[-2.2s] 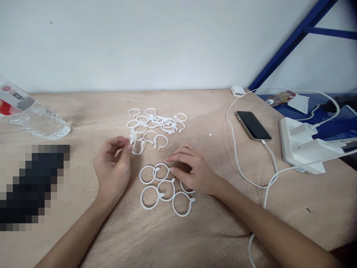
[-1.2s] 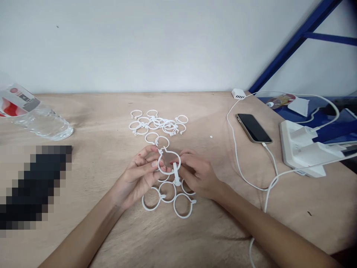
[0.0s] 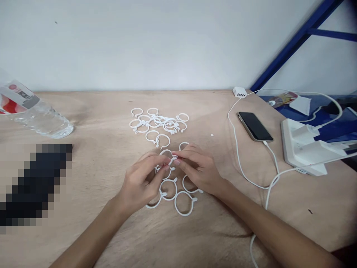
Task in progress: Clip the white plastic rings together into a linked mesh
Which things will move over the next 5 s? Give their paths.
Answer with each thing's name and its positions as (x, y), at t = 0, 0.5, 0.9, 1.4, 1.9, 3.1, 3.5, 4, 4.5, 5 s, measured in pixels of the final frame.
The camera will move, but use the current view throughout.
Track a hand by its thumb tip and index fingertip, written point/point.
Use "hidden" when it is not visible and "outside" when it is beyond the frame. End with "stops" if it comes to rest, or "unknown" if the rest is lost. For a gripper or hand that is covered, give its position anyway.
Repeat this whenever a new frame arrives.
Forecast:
white plastic ring: (166, 159) (162, 162) (163, 164) (163, 166) (171, 196) stops
white plastic ring: (185, 148) (185, 148) (185, 148) (185, 149) (177, 149) (165, 166) (166, 173) (176, 176) stops
white plastic ring: (163, 141) (163, 141) (163, 141) (163, 141) (163, 141) (163, 141) (163, 141) (169, 150) (171, 154) (167, 163)
white plastic ring: (152, 136) (152, 136) (152, 136) (152, 136) (152, 136) (152, 136) (152, 136) (164, 141) (166, 143) (160, 139)
left hand: (166, 169)/(172, 163) (170, 170)/(168, 149) (169, 173)/(170, 153) (170, 171)/(172, 153) (167, 165)/(166, 146) (169, 172)/(174, 161) (155, 154)/(158, 141) (164, 165)/(174, 155) (164, 160)/(168, 146) (173, 173)/(172, 152)
right hand: (176, 160)/(170, 155) (174, 160)/(168, 155) (175, 161)/(170, 158) (188, 150)/(183, 149) (180, 154)/(179, 156) (175, 163)/(172, 165) (179, 164)/(171, 167) (179, 156)/(169, 152) (185, 152)/(174, 156) (180, 158)/(171, 160)

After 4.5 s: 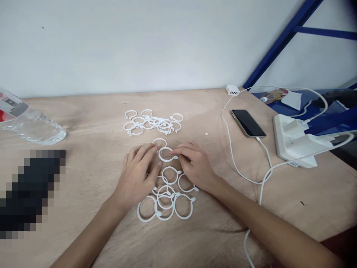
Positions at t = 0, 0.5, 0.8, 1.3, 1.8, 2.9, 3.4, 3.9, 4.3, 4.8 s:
white plastic ring: (166, 154) (161, 164) (157, 163) (157, 163) (157, 165) (163, 180) stops
white plastic ring: (160, 144) (154, 141) (154, 141) (154, 141) (154, 141) (154, 157) (158, 167) (155, 159) (156, 161) (155, 164)
left hand: (159, 161)/(163, 147) (168, 173)/(167, 153) (164, 168)/(164, 152) (164, 169)/(164, 154) (164, 170)/(164, 154) (157, 161)/(159, 161) (167, 172)/(165, 156) (161, 166)/(160, 149) (162, 167)/(161, 152) (162, 168)/(163, 154)
right hand: (179, 152)/(169, 156) (174, 158)/(164, 160) (172, 161)/(165, 155) (169, 160)/(165, 159) (170, 161)/(167, 162) (172, 160)/(170, 164) (167, 165)/(164, 160) (170, 158)/(166, 152) (169, 160)/(164, 157) (171, 160)/(168, 162)

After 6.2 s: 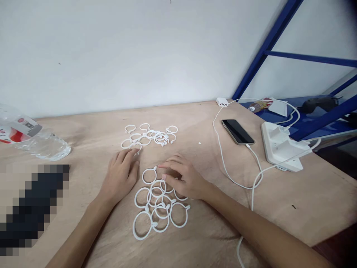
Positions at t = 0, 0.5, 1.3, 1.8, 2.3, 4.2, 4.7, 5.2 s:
white plastic ring: (136, 148) (156, 162) (153, 162) (139, 162) (140, 173) (151, 180) (153, 175) (151, 175)
left hand: (136, 162)/(139, 150) (141, 167)/(151, 159) (144, 171)/(154, 162) (143, 166)/(144, 164) (151, 176)/(147, 164) unknown
right hand: (164, 174)/(158, 169) (165, 169)/(157, 167) (166, 167)/(156, 162) (166, 167)/(156, 163) (163, 169)/(156, 165) (162, 176)/(157, 176) (164, 170)/(159, 171) (163, 171)/(158, 170)

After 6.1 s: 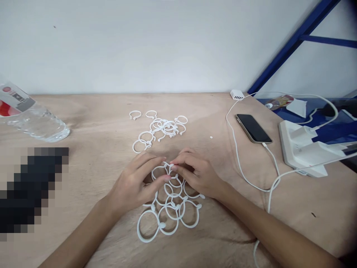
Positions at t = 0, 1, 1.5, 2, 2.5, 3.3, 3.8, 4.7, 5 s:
white plastic ring: (139, 147) (139, 157) (150, 159) (158, 167) (159, 167) (158, 170) (159, 168) (160, 176) (160, 176)
white plastic ring: (146, 137) (149, 145) (149, 145) (149, 145) (149, 145) (149, 145) (149, 145) (156, 159) (154, 161)
left hand: (165, 175)/(168, 162) (147, 160)/(148, 154) (154, 168)/(156, 149) (161, 174)/(163, 156) (163, 175)/(164, 159) (162, 174)/(163, 166) (154, 164)/(157, 148) (157, 166)/(158, 155) (159, 170)/(159, 152)
right hand: (174, 166)/(171, 167) (172, 165)/(168, 166) (170, 164)/(165, 155) (171, 166)/(167, 164) (170, 167)/(167, 164) (171, 168)/(164, 170) (172, 166)/(165, 168) (173, 162)/(166, 158) (171, 165)/(166, 158)

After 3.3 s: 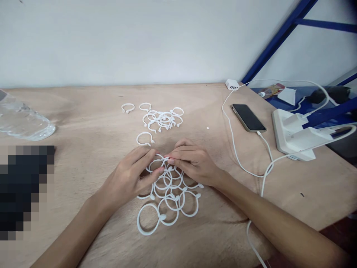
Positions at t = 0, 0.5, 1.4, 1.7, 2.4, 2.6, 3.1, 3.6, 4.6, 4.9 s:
white plastic ring: (144, 138) (144, 138) (152, 152) (151, 155) (153, 161) (154, 162) (154, 163) (159, 170) (159, 170) hidden
white plastic ring: hidden hidden hidden hidden hidden hidden hidden hidden (153, 138) (158, 148)
left hand: (159, 168)/(160, 160) (151, 158)/(153, 140) (154, 160)/(154, 148) (157, 163)/(156, 145) (160, 169)/(158, 152) (161, 169)/(159, 153) (165, 174)/(160, 156) (150, 146)/(153, 127) (155, 147)/(155, 145) (164, 155)/(160, 137)
right hand: (169, 161)/(162, 163) (170, 159)/(163, 161) (171, 154)/(163, 151) (169, 157)/(163, 151) (167, 159)/(162, 160) (168, 160)/(163, 161) (169, 159)/(164, 162) (168, 162)/(160, 164) (172, 151)/(165, 147) (171, 151)/(167, 144)

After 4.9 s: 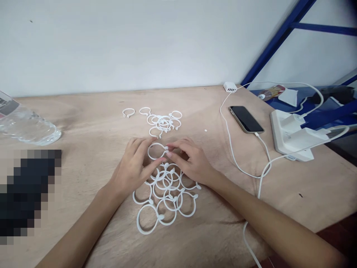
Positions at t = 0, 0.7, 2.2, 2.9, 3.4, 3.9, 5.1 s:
white plastic ring: (156, 151) (155, 157) (158, 170) hidden hidden hidden hidden
white plastic ring: (156, 132) (156, 132) (156, 144) (159, 151) (160, 153) (162, 155) (163, 160)
left hand: (162, 158)/(158, 140) (163, 162)/(161, 149) (159, 149)/(156, 138) (163, 159)/(161, 143) (163, 160)/(165, 146) (166, 164)/(170, 148) (156, 144)/(157, 130)
right hand: (168, 153)/(165, 147) (168, 156)/(165, 157) (172, 150)/(170, 157) (171, 150)/(166, 148) (171, 152)/(166, 149) (174, 154)/(173, 156) (177, 147)/(167, 143)

